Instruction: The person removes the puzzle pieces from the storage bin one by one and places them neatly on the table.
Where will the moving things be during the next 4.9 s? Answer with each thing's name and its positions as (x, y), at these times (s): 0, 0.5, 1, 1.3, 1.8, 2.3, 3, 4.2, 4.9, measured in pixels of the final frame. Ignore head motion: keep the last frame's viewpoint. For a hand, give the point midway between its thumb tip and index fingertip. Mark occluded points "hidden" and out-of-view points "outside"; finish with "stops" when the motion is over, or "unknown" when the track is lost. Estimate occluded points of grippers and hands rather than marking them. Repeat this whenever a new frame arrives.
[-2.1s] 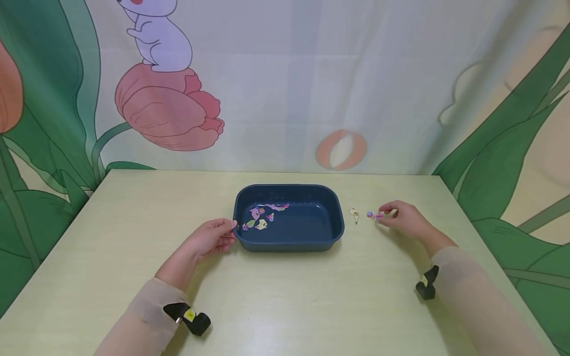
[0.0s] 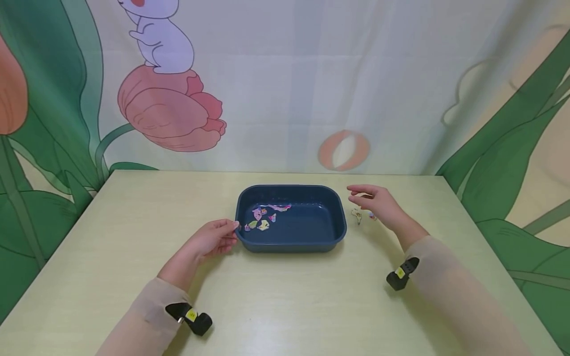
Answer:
right hand: (343, 192) (320, 191) (302, 193) (293, 195) (282, 196) (272, 202) (268, 220) (267, 224) (272, 214)

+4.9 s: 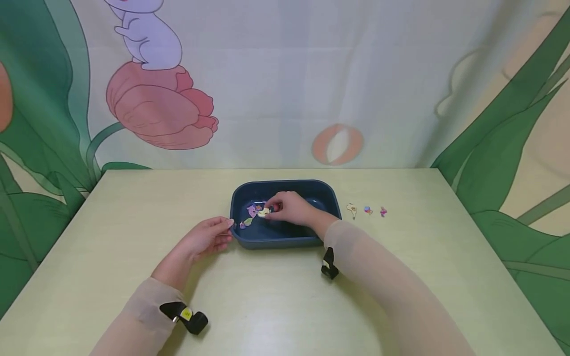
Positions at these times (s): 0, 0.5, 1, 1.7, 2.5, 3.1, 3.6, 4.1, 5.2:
cream animal-shaped puzzle piece: (264, 213) (291, 205) (311, 203) (325, 202) (346, 201) (367, 202) (382, 204) (396, 208) (398, 212)
right hand: (267, 211) (292, 205) (311, 203) (324, 201) (340, 200) (362, 201) (377, 203) (389, 207) (393, 209)

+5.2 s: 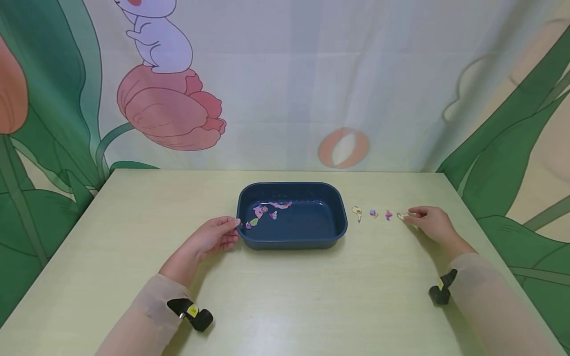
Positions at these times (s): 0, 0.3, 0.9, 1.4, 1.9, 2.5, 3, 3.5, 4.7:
right hand: (397, 212) (397, 207) (378, 192) (360, 191) (343, 194) (316, 197) (292, 200) (276, 205) (274, 219)

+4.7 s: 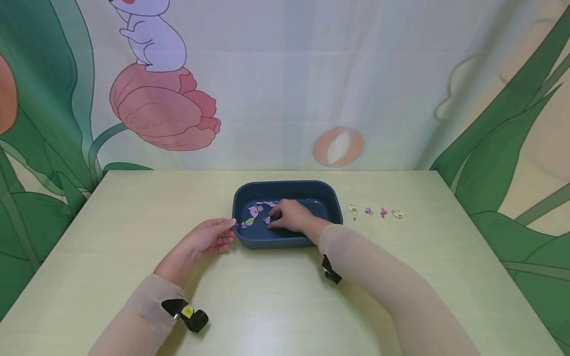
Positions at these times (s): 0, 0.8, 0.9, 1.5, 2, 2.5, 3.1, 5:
pink and purple triangular puzzle piece: (267, 220) (263, 222) (264, 223) (265, 223) (277, 214) (316, 204) (339, 206) (409, 210)
right hand: (270, 219) (268, 220) (266, 218) (268, 220) (279, 213) (316, 205) (336, 206) (399, 210)

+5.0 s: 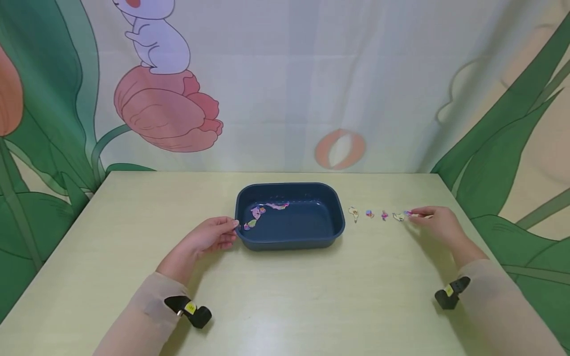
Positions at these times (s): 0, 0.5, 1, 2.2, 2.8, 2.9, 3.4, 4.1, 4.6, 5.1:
right hand: (400, 213) (407, 214) (408, 213) (329, 196) (304, 201) (301, 201) (282, 205) (255, 214) (249, 224) (249, 226)

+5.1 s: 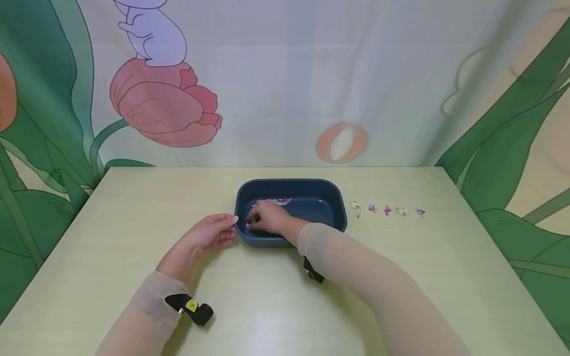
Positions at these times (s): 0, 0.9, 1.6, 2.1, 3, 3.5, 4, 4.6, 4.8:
small round pink-purple puzzle piece: (248, 225) (262, 218) (300, 213) (317, 211) (343, 212) (355, 218) (360, 229) stops
right hand: (250, 222) (265, 217) (299, 212) (315, 211) (338, 210) (349, 214) (354, 223) (352, 222) (354, 216)

